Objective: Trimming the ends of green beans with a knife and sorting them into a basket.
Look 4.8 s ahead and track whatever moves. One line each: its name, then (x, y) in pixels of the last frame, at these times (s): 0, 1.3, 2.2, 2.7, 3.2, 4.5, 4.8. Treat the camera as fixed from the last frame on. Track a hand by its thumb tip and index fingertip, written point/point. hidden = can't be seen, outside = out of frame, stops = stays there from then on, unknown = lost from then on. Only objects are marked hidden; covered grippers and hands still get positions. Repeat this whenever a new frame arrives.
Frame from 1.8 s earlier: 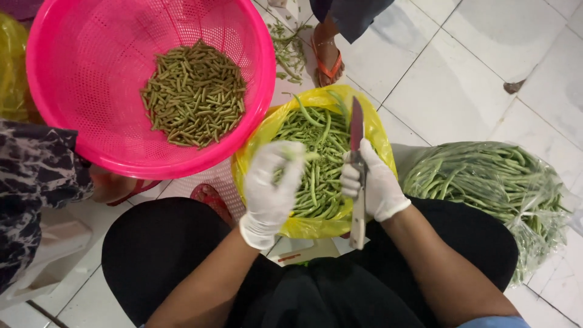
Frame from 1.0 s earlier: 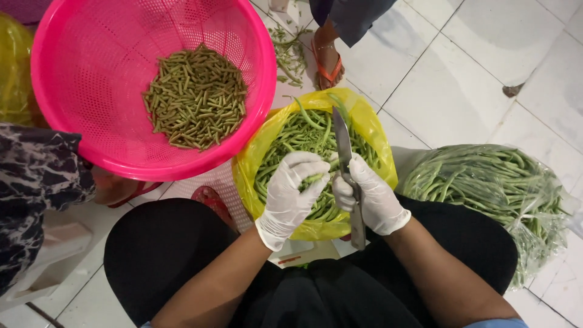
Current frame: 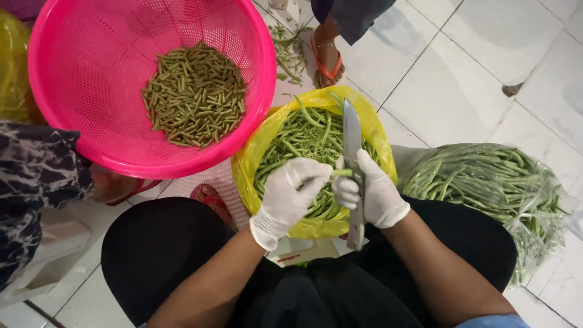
kitchen knife with pale handle: (354, 174) (376, 165) (351, 178) (355, 175) (348, 168) (351, 171) (356, 168)
green bean: hidden (322, 189) (326, 172) (324, 159) (284, 152) (314, 176) (323, 178)
left hand: (322, 178)/(331, 170) (326, 181)/(324, 169) (329, 175)/(330, 166) (324, 161)/(331, 150) (270, 151)/(273, 146) (313, 203)/(322, 183) (310, 187)/(324, 177)
right hand: (363, 150)/(337, 166) (382, 137)/(357, 137) (345, 159)/(334, 158) (353, 145)/(337, 160) (353, 143)/(319, 144) (363, 137)/(356, 179) (363, 139)/(341, 162)

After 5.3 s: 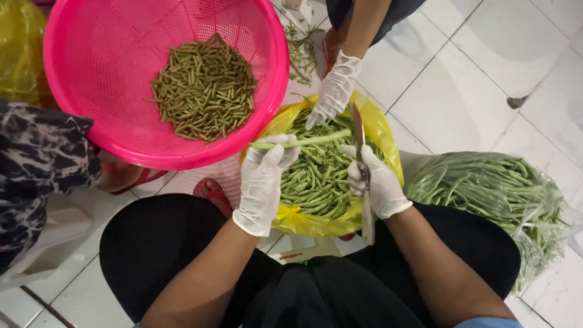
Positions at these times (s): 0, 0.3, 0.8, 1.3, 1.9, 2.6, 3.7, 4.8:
kitchen knife with pale handle: (363, 173) (326, 168) (223, 114) (210, 130) (225, 114) (391, 171) (361, 184) (370, 170)
green bean: (302, 142) (291, 140) (194, 106) (189, 112) (181, 103) hidden hidden hidden
green bean: hidden hidden hidden hidden hidden hidden (328, 164) (295, 144)
left hand: (282, 144)/(285, 137) (274, 145)/(275, 137) (178, 120)/(173, 113) (196, 112)/(183, 108) (208, 111)/(160, 112) (280, 165)/(282, 167) (328, 166)/(328, 160) (290, 139)/(290, 136)
right hand: (364, 145)/(340, 149) (321, 150)/(309, 133) (200, 84)/(200, 96) (188, 110)/(192, 114) (187, 89)/(195, 95) (407, 141)/(372, 140) (355, 166)/(345, 149) (376, 138)/(365, 151)

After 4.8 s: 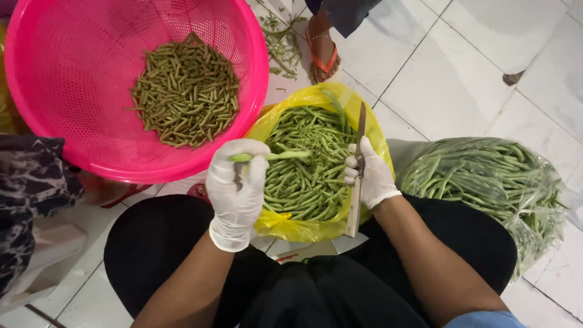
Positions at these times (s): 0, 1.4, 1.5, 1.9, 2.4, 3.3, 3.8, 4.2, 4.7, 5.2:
kitchen knife with pale handle: (358, 169) (356, 186) (355, 185) (345, 187) (302, 174) (219, 140) (207, 136) (232, 138) (368, 185) (373, 170)
green bean: (269, 157) (321, 184) (320, 185) (291, 142) (256, 149) (187, 120) (190, 118) hidden hidden hidden
left hand: (263, 152)/(263, 149) (316, 184)/(312, 176) (326, 187)/(323, 174) (289, 156)/(302, 158) (244, 161)/(251, 161) (191, 127)/(206, 135) (201, 128)/(199, 120) (202, 132)/(172, 108) (278, 182)/(277, 182) (315, 174)/(315, 169)
right hand: (363, 135)/(352, 150) (366, 166)/(340, 188) (367, 165)/(351, 200) (333, 157)/(337, 162) (292, 158)/(282, 132) (194, 127)/(192, 113) (180, 120)/(183, 124) (190, 113)/(190, 104) (364, 153)/(354, 190) (373, 144)/(348, 144)

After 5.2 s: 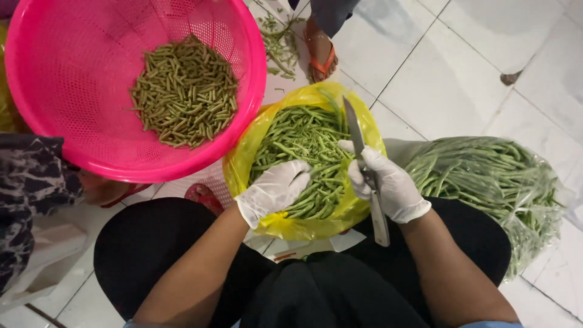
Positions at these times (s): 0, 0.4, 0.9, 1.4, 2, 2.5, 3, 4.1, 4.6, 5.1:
kitchen knife with pale handle: (366, 171) (343, 184) (342, 183) (357, 171) (334, 183) (334, 181) (333, 193) (248, 162) (253, 137) (339, 164)
green bean: (308, 170) (310, 169) (316, 174) (282, 158) (301, 174) (301, 168) (271, 139) (219, 138) hidden hidden
left hand: (309, 175)/(311, 170) (316, 174)/(314, 162) (310, 167)/(311, 167) (292, 157)/(297, 146) (302, 177)/(306, 168) (287, 160)/(293, 153) (284, 150)/(283, 142) (226, 147)/(222, 139) (168, 120)/(139, 99) (284, 192)/(285, 194)
right hand: (366, 145)/(342, 145) (339, 166)/(322, 152) (339, 162)/(319, 169) (362, 139)/(344, 148) (332, 167)/(315, 153) (337, 157)/(326, 192) (318, 166)/(316, 149) (228, 147)/(222, 136) (229, 118)/(226, 116) (324, 171)/(324, 156)

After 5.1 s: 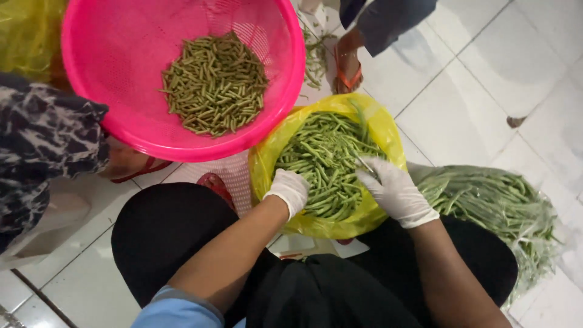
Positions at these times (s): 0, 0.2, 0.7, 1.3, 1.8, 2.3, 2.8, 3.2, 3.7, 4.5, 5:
kitchen knife with pale handle: (368, 168) (375, 176) (374, 174) (372, 171) (377, 175) (382, 160) (375, 170) (390, 166) (375, 189) (269, 111) (274, 124)
green bean: hidden hidden hidden (336, 161) (353, 164) (321, 142) (350, 161) (341, 203) (319, 165) (248, 100) (252, 116)
left hand: (301, 191)/(300, 194) (296, 189)/(295, 193) (302, 184)/(300, 185) (338, 165)/(339, 153) (349, 155)/(347, 160) (319, 145)/(314, 142) (343, 160)/(357, 153) (349, 194)/(360, 191) (321, 168)/(324, 154) (246, 115)/(241, 107) (233, 114)/(252, 110)
right hand: (354, 171)/(354, 158) (357, 182)/(372, 168) (387, 159)/(372, 160) (374, 154)/(357, 149) (392, 148)/(363, 169) (400, 122)/(375, 161) (384, 150)/(359, 163) (389, 154)/(380, 157) (364, 168)/(355, 152) (242, 76)/(246, 88) (268, 106)/(260, 103)

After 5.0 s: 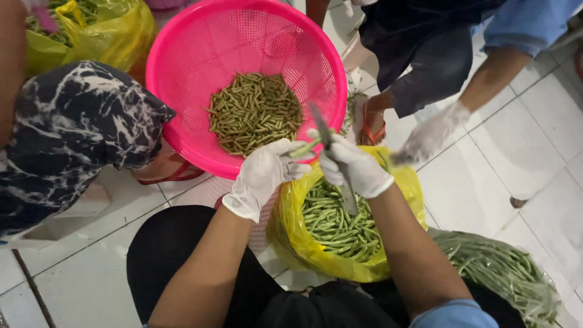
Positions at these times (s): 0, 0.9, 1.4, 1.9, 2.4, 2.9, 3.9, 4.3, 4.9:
kitchen knife with pale handle: (334, 159) (371, 197) (389, 229) (365, 190) (372, 132) (479, 213) (410, 227) (399, 225) (420, 218)
green bean: (305, 149) (332, 178) (380, 214) (364, 185) (304, 151) hidden hidden hidden hidden
green bean: hidden hidden hidden hidden hidden hidden (367, 206) (398, 216) (393, 193)
left hand: (290, 144)/(305, 144) (324, 188)/(327, 174) (383, 219)/(381, 206) (359, 197)/(359, 183) (304, 156)/(301, 144) (336, 200)/(344, 189) (382, 204)/(383, 199) (399, 204)/(395, 207) (381, 193)/(382, 186)
right hand: (332, 144)/(326, 140) (371, 197)/(345, 168) (388, 233)/(392, 197) (363, 191)/(362, 181) (387, 113)/(353, 122) (495, 205)/(466, 203) (412, 212)/(398, 192) (401, 208)/(388, 206) (429, 201)/(401, 194)

